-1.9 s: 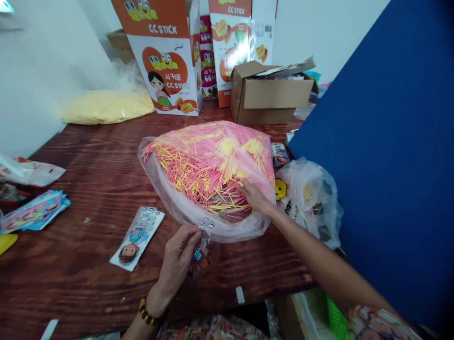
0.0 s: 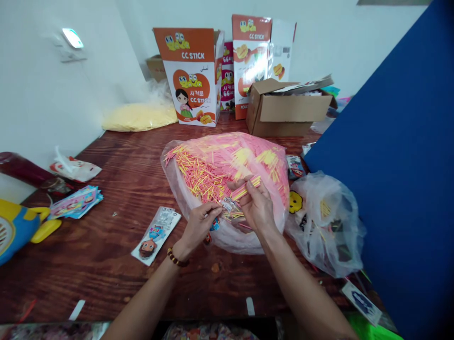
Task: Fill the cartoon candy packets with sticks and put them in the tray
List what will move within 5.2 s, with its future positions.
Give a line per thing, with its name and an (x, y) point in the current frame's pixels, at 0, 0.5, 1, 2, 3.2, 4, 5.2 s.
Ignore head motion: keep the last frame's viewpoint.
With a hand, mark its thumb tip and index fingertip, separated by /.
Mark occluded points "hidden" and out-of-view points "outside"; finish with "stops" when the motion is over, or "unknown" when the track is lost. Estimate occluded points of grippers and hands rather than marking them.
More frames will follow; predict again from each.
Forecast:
clear cartoon candy packet: (216, 222) (211, 220) (199, 209) (158, 214) (181, 235) (185, 237) (185, 237)
bunch of pink and yellow candy sticks: (244, 188) (227, 197) (214, 199) (185, 199) (189, 225) stops
left hand: (222, 209)/(225, 212) (226, 205)/(227, 207) (222, 196)/(224, 200) (202, 192)/(206, 192) (188, 229)/(187, 218) (161, 217)/(153, 213) (159, 216)/(154, 215)
right hand: (247, 181)/(247, 178) (233, 190)/(226, 185) (233, 177)/(224, 178) (220, 190)/(221, 184) (204, 212)/(209, 215) (263, 201)/(261, 202) (255, 202)/(251, 202)

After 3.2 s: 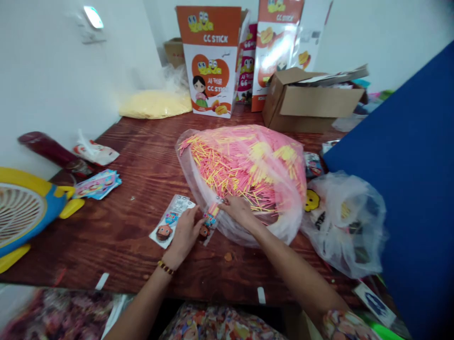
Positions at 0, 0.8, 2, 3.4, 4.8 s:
clear cartoon candy packet: hidden (173, 219) (176, 216) (206, 225) (209, 230)
left hand: (204, 217)/(203, 207) (177, 204)/(170, 200) (180, 202)/(174, 201) (211, 211)/(207, 211) (216, 214)/(211, 215)
right hand: (220, 203)/(225, 206) (279, 197)/(276, 198) (271, 197)/(266, 197) (258, 199)/(258, 200) (259, 196)/(259, 198)

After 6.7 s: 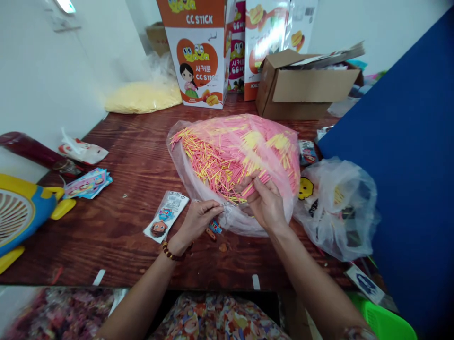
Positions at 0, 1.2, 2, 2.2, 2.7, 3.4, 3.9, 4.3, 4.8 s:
clear cartoon candy packet: (215, 224) (186, 228) (194, 237) stops
clear cartoon candy packet: hidden hidden hidden hidden (168, 215) (164, 216) (160, 211) (180, 222) (188, 224)
bunch of pink candy sticks: (254, 184) (204, 204) (197, 221) (197, 221) (197, 221) (197, 221) (197, 221) (197, 221) hidden
left hand: (223, 209)/(218, 218) (207, 196)/(211, 196) (167, 204)/(163, 199) (171, 202)/(163, 201) (166, 201)/(166, 201) (160, 199)/(159, 200) (154, 195)/(152, 195) (181, 201)/(179, 201) (191, 204)/(189, 204)
right hand: (254, 177)/(252, 177) (222, 197)/(223, 202) (212, 207)/(212, 205) (239, 193)/(236, 195) (269, 183)/(266, 184) (268, 184)/(264, 183) (265, 171)/(267, 176) unknown

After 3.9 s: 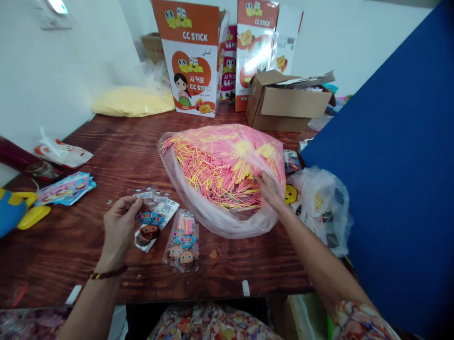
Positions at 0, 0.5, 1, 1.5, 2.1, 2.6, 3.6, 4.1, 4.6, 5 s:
clear cartoon candy packet: (149, 217) (170, 228) (178, 230) (186, 231) (196, 226) (205, 222) (216, 220) (214, 218) (204, 209) (173, 237)
clear cartoon candy packet: hidden hidden hidden (198, 231) (208, 232) (215, 230) (216, 259) (216, 259) (216, 259) (211, 256)
bunch of pink candy sticks: hidden hidden hidden hidden hidden hidden (243, 188) (234, 189) (209, 201) (177, 225)
left hand: (144, 200)/(141, 201) (172, 207)/(170, 206) (182, 210)/(180, 210) (192, 210)/(190, 212) (206, 206)/(203, 210) (214, 203)/(212, 208) (223, 202)/(224, 209) (223, 200)/(224, 205) (205, 195)/(205, 193) (173, 218)/(173, 219)

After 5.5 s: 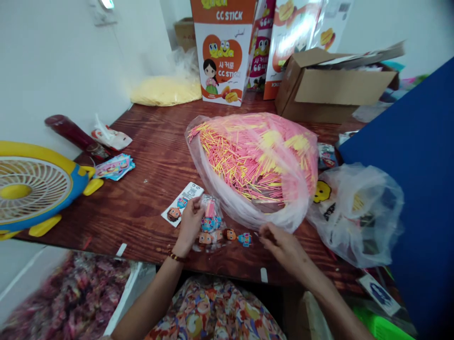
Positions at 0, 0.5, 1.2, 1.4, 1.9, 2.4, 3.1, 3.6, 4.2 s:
clear cartoon candy packet: (209, 218) (212, 214) (204, 210) stops
clear cartoon candy packet: (245, 239) (246, 234) (232, 227) (232, 230) (226, 230) (228, 233) (227, 235) (226, 231) (230, 218)
left hand: (204, 206)/(202, 198) (217, 220)/(209, 200) (243, 212)/(238, 217) (243, 215)/(239, 219) (234, 213)/(229, 223) (233, 217)/(231, 226) (233, 218)/(229, 227) (232, 215)/(228, 224) (238, 204)/(236, 212)
right hand: (263, 239)/(261, 239) (263, 230)/(261, 226) (245, 210)/(247, 206) (245, 210)/(248, 214) (256, 191)/(256, 200) (267, 179)/(265, 178) (267, 171)/(266, 175) (264, 186)/(263, 185) (272, 174)/(269, 172)

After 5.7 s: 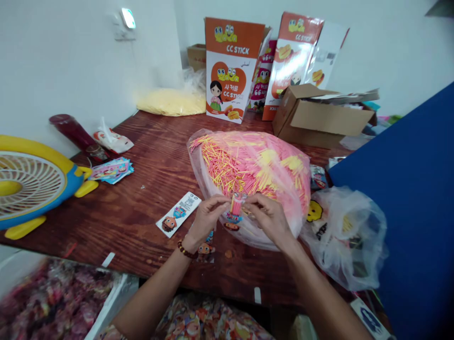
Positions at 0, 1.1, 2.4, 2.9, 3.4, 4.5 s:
clear cartoon candy packet: (234, 213) (203, 220) (204, 232) stops
clear cartoon candy packet: hidden hidden (180, 210) (178, 214) (177, 213) (202, 220)
bunch of pink and yellow candy sticks: (236, 206) (206, 209) (203, 220) stops
left hand: (228, 205)/(231, 204) (211, 218)/(209, 217) (187, 204)/(182, 199) (182, 200)/(180, 198) (181, 199)/(181, 201) (207, 207)/(202, 207)
right hand: (243, 206)/(243, 210) (223, 209)/(221, 211) (273, 199)/(268, 201) (262, 197)/(261, 197) (262, 202)/(256, 202) unknown

